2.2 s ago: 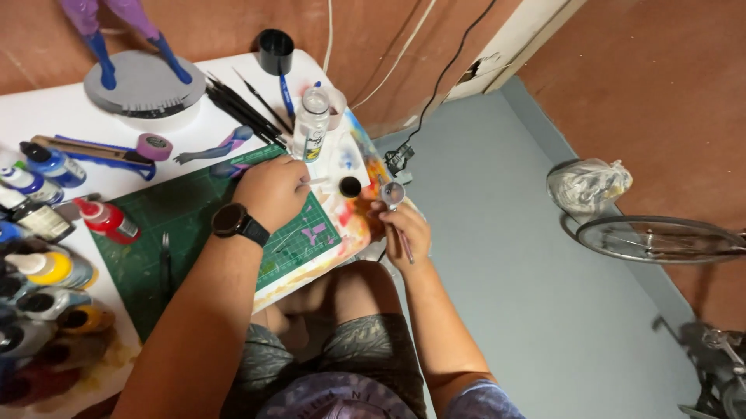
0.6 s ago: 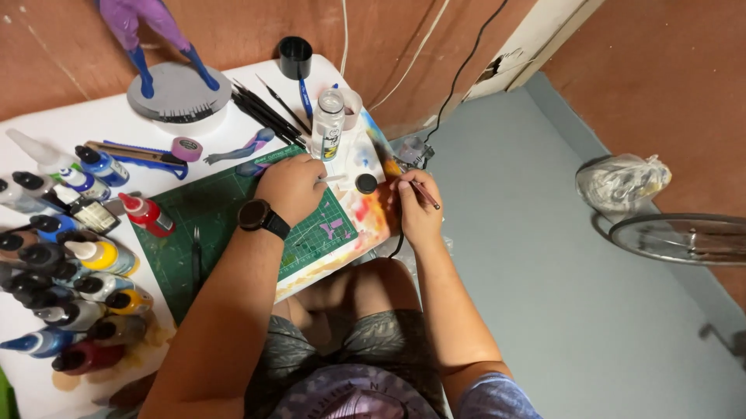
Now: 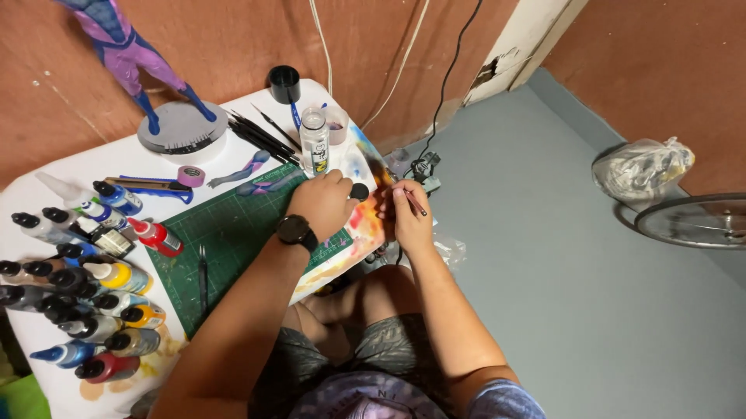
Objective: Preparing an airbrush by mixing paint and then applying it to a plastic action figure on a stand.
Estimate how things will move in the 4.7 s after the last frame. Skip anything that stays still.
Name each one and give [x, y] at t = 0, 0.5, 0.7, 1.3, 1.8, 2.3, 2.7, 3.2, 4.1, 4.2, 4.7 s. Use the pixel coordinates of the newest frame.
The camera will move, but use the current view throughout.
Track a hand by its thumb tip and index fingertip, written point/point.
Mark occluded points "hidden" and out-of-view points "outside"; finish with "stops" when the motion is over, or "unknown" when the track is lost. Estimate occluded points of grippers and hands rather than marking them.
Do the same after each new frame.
silver airbrush with dark red handle: [404, 194] [399, 196] [398, 198] [385, 177] [400, 204] [410, 189] [394, 184] [384, 183] [394, 187] [391, 186] [387, 187]
black round bottle cap: [359, 192] [353, 178] [315, 117] stops
left hand: [353, 201]/[344, 191] [359, 188]/[342, 169] [327, 134]/[305, 114] [321, 123]/[304, 103] [314, 121]/[307, 94] [317, 115]/[296, 101] [320, 112]/[298, 102] [307, 114]/[304, 102] [321, 117]/[305, 106] stops
right hand: [397, 190]/[391, 187] [391, 193]/[387, 191] [390, 192]/[386, 192] [375, 175]/[369, 171] [386, 201]/[379, 196] [401, 184]/[391, 183] [388, 186]/[387, 173] [380, 184]/[379, 178] stops

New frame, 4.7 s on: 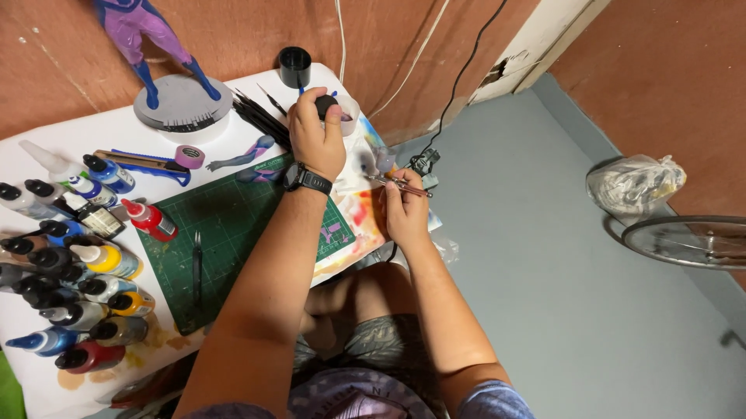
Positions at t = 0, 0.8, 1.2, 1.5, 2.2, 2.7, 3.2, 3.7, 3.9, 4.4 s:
silver airbrush with dark red handle: [396, 183] [399, 185] [409, 224] [412, 189] [393, 165] [395, 161] [386, 148] [406, 156] [416, 180] [406, 186]
left hand: [336, 106]/[321, 90] [340, 107]/[319, 96] [341, 111]/[321, 95] [320, 144]/[298, 123] [274, 400]/[268, 371] [278, 395]/[270, 365] stops
right hand: [391, 183]/[391, 177] [395, 184]/[394, 174] [394, 220]/[387, 214] [408, 190]/[407, 174] [391, 169]/[390, 164] [393, 167]/[391, 162] [383, 156]/[385, 160] [405, 158]/[404, 150] [410, 182]/[410, 169] [402, 188]/[406, 177]

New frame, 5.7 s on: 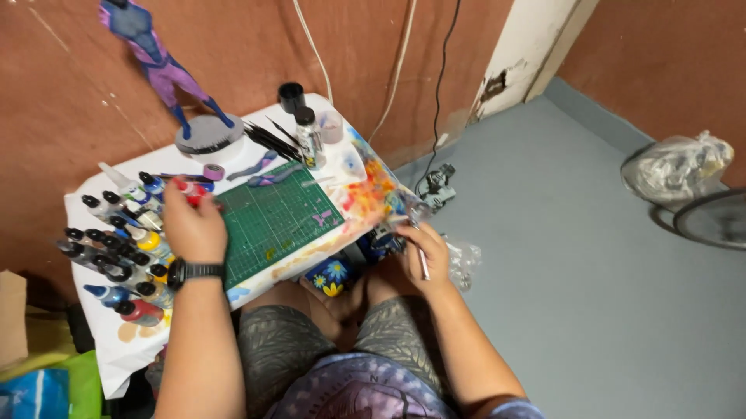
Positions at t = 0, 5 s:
silver airbrush with dark red handle: [416, 237] [466, 240]
bright red paint bottle: [194, 193] [263, 332]
left hand: [213, 200]/[186, 182] [276, 360]/[279, 376]
right hand: [409, 235]/[397, 230] [463, 249]/[457, 243]

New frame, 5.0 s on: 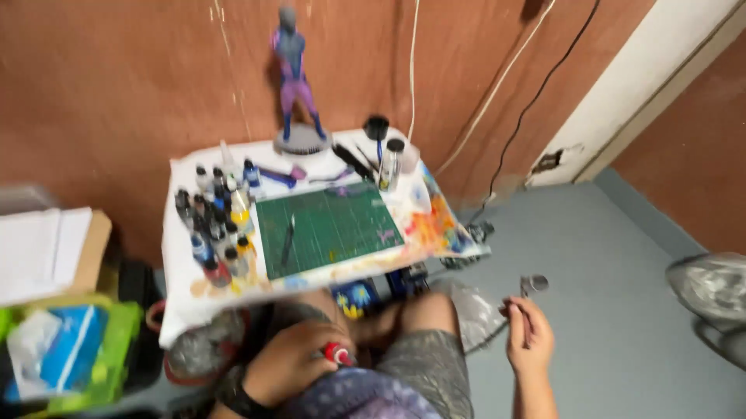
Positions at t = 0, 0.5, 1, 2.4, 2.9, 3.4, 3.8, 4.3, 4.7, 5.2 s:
silver airbrush with dark red handle: [525, 312] [541, 340] [543, 346] [495, 309] [486, 298] [484, 309] [470, 264] [473, 284] [461, 265] [471, 269]
bright red paint bottle: [335, 353] [350, 411] hidden [390, 311] [394, 311] [409, 336] [399, 291] [395, 306] [400, 303] [408, 287]
left hand: [346, 382]/[342, 400] [333, 408]/[342, 399] [347, 410]/[340, 410] [381, 314]/[393, 295] [398, 311]/[402, 286] [404, 329]/[411, 306] [396, 359]/[396, 339] [404, 344]/[419, 312] [394, 336]/[412, 306] [412, 331]/[421, 318]
right hand: [521, 321]/[514, 313] [527, 327]/[519, 320] [525, 330]/[517, 324] [472, 279]/[465, 272] [463, 268]/[458, 261] [461, 278]/[455, 271] [453, 273]/[446, 266] [452, 277]/[446, 271] stops

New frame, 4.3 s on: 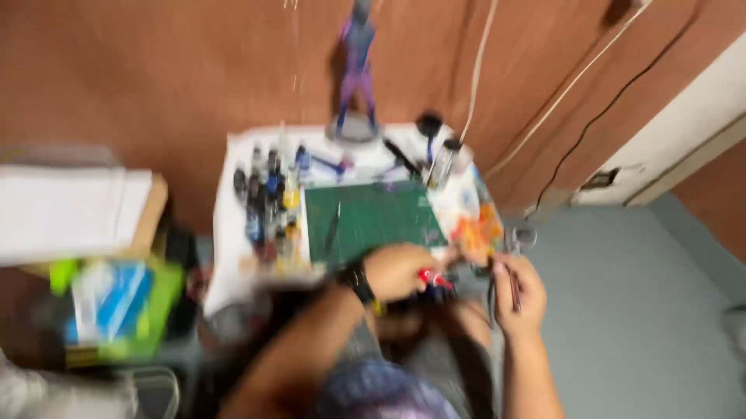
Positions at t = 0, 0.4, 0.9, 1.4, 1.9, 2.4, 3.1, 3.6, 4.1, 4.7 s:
silver airbrush with dark red handle: [513, 272] [505, 251] [515, 257] [514, 268] [491, 275] [513, 281] [489, 278] [489, 281] [491, 282] [492, 274]
bright red paint bottle: [430, 278] [438, 275] [451, 262] [440, 275] [442, 266] [442, 283] [450, 272] [447, 288] [457, 295] [446, 286]
small red nozzle cap: hidden hidden hidden hidden [468, 258] [471, 264] [474, 272] [474, 281] [475, 282] [473, 271]
left hand: [433, 316]/[453, 289] [428, 306]/[450, 282] [447, 305]/[458, 294] [439, 316]/[456, 294] [454, 278]/[458, 246] [450, 290]/[463, 266] [452, 287]/[457, 259] [455, 305]/[448, 273] [453, 308]/[465, 294] [450, 299]/[447, 276]
right hand: [491, 261]/[487, 254] [494, 261]/[487, 255] [494, 265]/[488, 257] [490, 259]/[482, 251] [471, 264]/[476, 255] [498, 267]/[494, 258] [460, 276]/[469, 266] [462, 278]/[468, 271] [471, 287]/[465, 272] [470, 272]/[470, 270]

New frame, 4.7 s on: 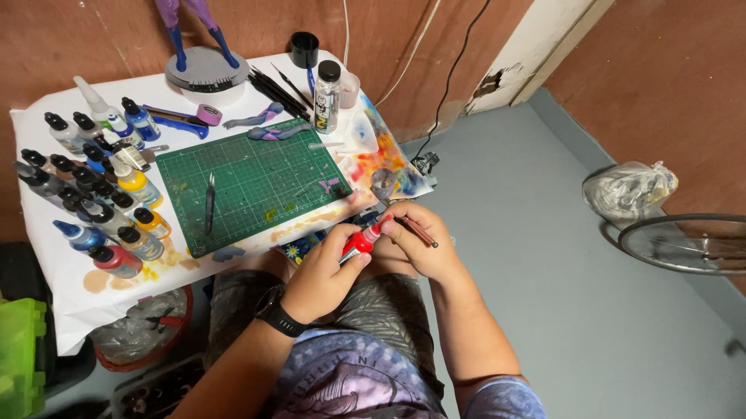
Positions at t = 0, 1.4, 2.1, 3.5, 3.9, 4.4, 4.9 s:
silver airbrush with dark red handle: [403, 219] [392, 255] [394, 261] stops
bright red paint bottle: [359, 243] [359, 196] [338, 178] stops
small red nozzle cap: [384, 221] [375, 253] stops
left hand: [366, 256]/[359, 231] [354, 194]/[356, 182] [362, 206]/[364, 202] [369, 206]/[368, 204] [368, 207]/[369, 203] [367, 206]/[368, 204] [361, 203]/[366, 203]
right hand: [381, 223]/[380, 221] [370, 253]/[368, 247] stops

